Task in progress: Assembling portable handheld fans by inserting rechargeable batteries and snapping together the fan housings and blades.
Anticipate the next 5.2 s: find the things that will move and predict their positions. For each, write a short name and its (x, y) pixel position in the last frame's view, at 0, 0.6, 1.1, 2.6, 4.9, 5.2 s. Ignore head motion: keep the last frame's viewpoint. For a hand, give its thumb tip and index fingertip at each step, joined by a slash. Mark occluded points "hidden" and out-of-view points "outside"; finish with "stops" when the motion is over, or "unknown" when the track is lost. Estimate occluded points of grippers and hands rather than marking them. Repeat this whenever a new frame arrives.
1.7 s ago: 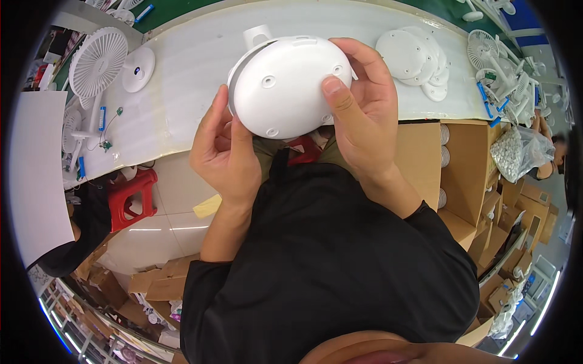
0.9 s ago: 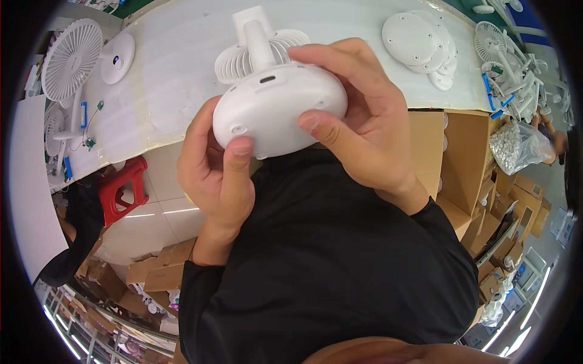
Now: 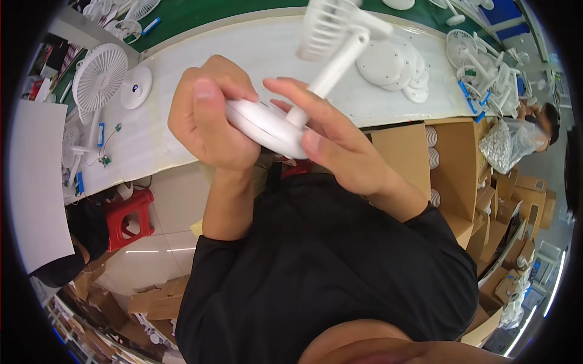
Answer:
white portable fan: (314, 82) (312, 99) (318, 93) (349, 65) outside outside
left hand: (208, 84)/(247, 91) (219, 70)/(250, 76) (209, 87)/(263, 89) (222, 69)/(271, 71) outside (176, 2)/outside
right hand: (292, 158)/(270, 92) (289, 149)/(268, 83) (270, 159)/(247, 70) (285, 156)/(259, 53) (392, 87)/(394, 70) (358, 100)/(354, 94)

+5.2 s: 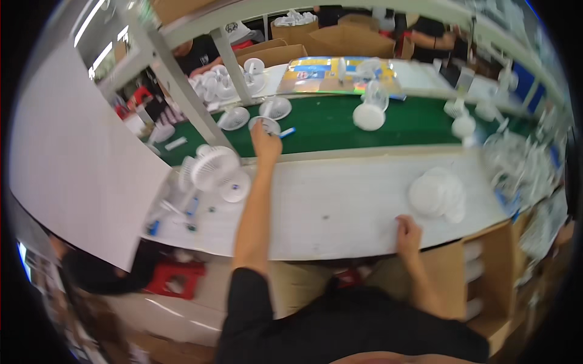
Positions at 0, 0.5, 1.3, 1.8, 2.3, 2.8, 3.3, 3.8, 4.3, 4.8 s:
white portable fan: (270, 119) (282, 117) (340, 208) (351, 214) (365, 220) (372, 225) (365, 220) (355, 225) (368, 210) (379, 209)
blue cylindrical battery: (287, 133) (301, 124) (342, 243) (345, 254) (352, 256) (359, 259) (368, 256) (360, 257) (385, 237) (419, 196)
left hand: (271, 132)/(267, 120) (273, 122)/(274, 118) (311, 203)/(309, 195) (355, 248)/(350, 236) (354, 243)/(350, 234) (353, 217)/(347, 217) (355, 224)/(351, 221) (334, 218)/(332, 212) (343, 214)/(346, 206) (354, 214)/(356, 208)
right hand: (401, 224)/(398, 219) (386, 214)/(386, 209) (349, 215)/(343, 198) (366, 225)/(358, 213) (365, 238)/(358, 224) (379, 221)/(380, 203) (364, 214)/(360, 209) (355, 209)/(351, 206) (397, 231)/(395, 219) (407, 207)/(411, 197)

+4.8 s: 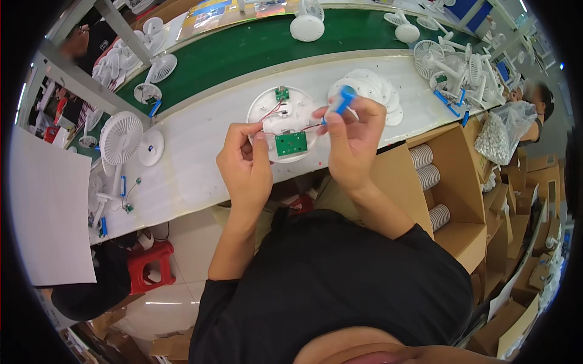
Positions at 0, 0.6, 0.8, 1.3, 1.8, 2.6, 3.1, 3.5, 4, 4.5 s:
white portable fan: (282, 123) (270, 111) (267, 109) (249, 117) (259, 109) (253, 115) (270, 130) (272, 132) (269, 138) (275, 155)
blue cylindrical battery: (341, 102) (266, 111) (266, 110) (250, 118) (258, 109) (252, 116) (272, 132) hidden hidden hidden
white round base cover: (348, 92) (348, 92) (348, 92) (348, 92) (348, 92) (330, 88) (345, 126) (283, 138) (279, 153) (284, 174)
left hand: (260, 135)/(261, 128) (256, 119)/(250, 118) (252, 118)/(245, 119) (235, 117)/(228, 118) (240, 120)/(233, 113) (230, 132)/(227, 119) (247, 147)/(232, 126) (257, 158)/(242, 136) (262, 180)/(241, 154) (268, 192)/(254, 170)
right hand: (324, 116)/(327, 103) (293, 114)/(286, 104) (286, 116)/(281, 104) (272, 115)/(270, 104) (306, 103)/(302, 82) (331, 94)/(339, 71) (356, 124)/(359, 95) (296, 131)/(296, 102) (287, 157)/(285, 122) (285, 177)/(282, 146)

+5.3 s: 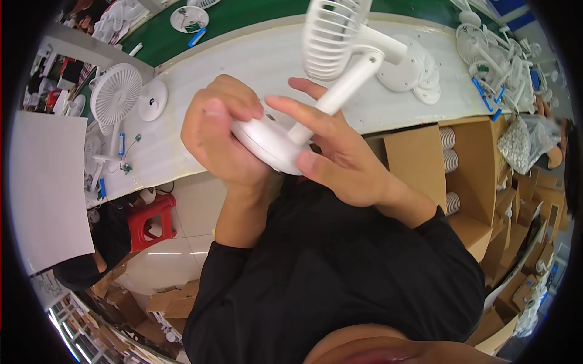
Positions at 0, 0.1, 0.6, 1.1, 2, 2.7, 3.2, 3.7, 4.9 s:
white portable fan: (319, 96) (326, 99) (321, 107) (311, 115) (333, 125) (346, 130) (356, 163) (353, 107) outside
white portable fan: (192, 15) (192, 15) (192, 15) (192, 15) (192, 15) (192, 15) (192, 15) (192, 15) outside
white round base cover: (262, 148) (270, 156) (266, 162) (262, 167) (276, 175) (278, 168) (293, 196) hidden outside
left hand: (206, 107)/(239, 114) (219, 118)/(256, 126) (231, 146)/(274, 134) (184, 129)/(231, 121) (229, 159)/(284, 163) (216, 128)/(281, 129) (256, 186)/(301, 165) (260, 152)/(285, 139) (205, 15)/(204, 6)
right hand: (295, 168)/(275, 112) (300, 168)/(276, 105) (300, 176)/(277, 109) (286, 185)/(260, 111) (294, 198)/(267, 112) (302, 202)/(276, 99) (303, 218)/(296, 130) (296, 187)/(279, 101) (333, 58)/(325, 55)

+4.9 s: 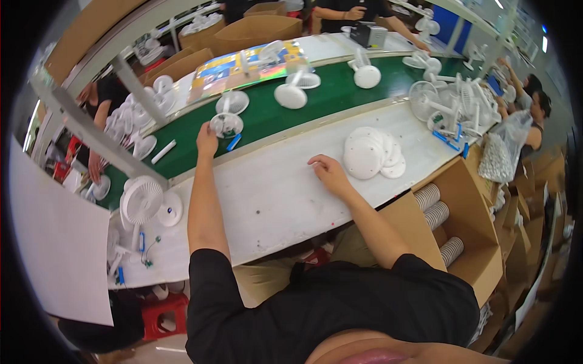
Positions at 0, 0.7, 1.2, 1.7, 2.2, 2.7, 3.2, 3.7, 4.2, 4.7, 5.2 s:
white portable fan: (229, 116) (242, 132) (283, 188) (309, 178) (317, 181) (316, 173) (317, 191) (355, 182) (360, 180) (359, 190) (352, 191)
white portable fan: hidden hidden hidden hidden (295, 71) (297, 63) (262, 82) outside outside (154, 333) (126, 324)
blue cylindrical battery: (234, 142) (271, 144) (297, 179) (326, 218) (330, 220) (329, 215) (334, 232) (369, 214) (370, 209) (369, 215) (363, 220)
left hand: (211, 131)/(209, 123) (224, 133)/(226, 125) (262, 200)/(259, 186) (288, 204)/(291, 190) (258, 152)/(265, 148) (286, 70)/(285, 60) (261, 106)/(256, 109) (188, 347)/(185, 343) (174, 358)/(177, 358) (158, 328)/(158, 329) (141, 321)/(140, 324)
right hand: (315, 167)/(308, 166) (305, 168)/(301, 164) (296, 200)/(288, 186) (322, 197)/(317, 182) (339, 202)/(333, 192) (340, 195)/(334, 188) (346, 213)/(339, 205) (384, 191)/(378, 194) (391, 187)/(384, 191) (384, 196)/(381, 201) (379, 202)/(376, 206)

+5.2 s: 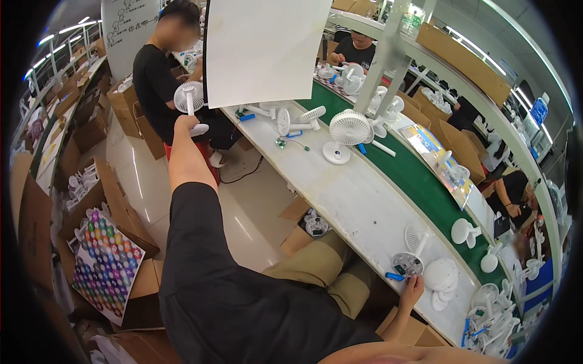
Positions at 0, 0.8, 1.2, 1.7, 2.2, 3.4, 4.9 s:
white portable fan: (413, 253) (410, 245) (406, 242) (418, 215) (417, 212) (422, 231) (414, 235)
white portable fan: (190, 107) (178, 108) (191, 58) hidden hidden hidden hidden
blue cylindrical battery: (394, 277) (390, 270) (386, 265) (408, 242) (403, 233) (421, 266) (414, 235)
left hand: (196, 124)/(190, 124) (183, 118)/(179, 120) (203, 108)/(203, 112) (399, 223)/(407, 212) (415, 206)/(416, 198) (406, 229)/(409, 224) (400, 230)/(407, 227)
right hand: (415, 276)/(409, 278) (407, 270)/(406, 268) (402, 268)/(406, 260) (422, 224)/(422, 220) (425, 221)/(429, 215) (416, 269)/(422, 261) (420, 249)/(426, 242)

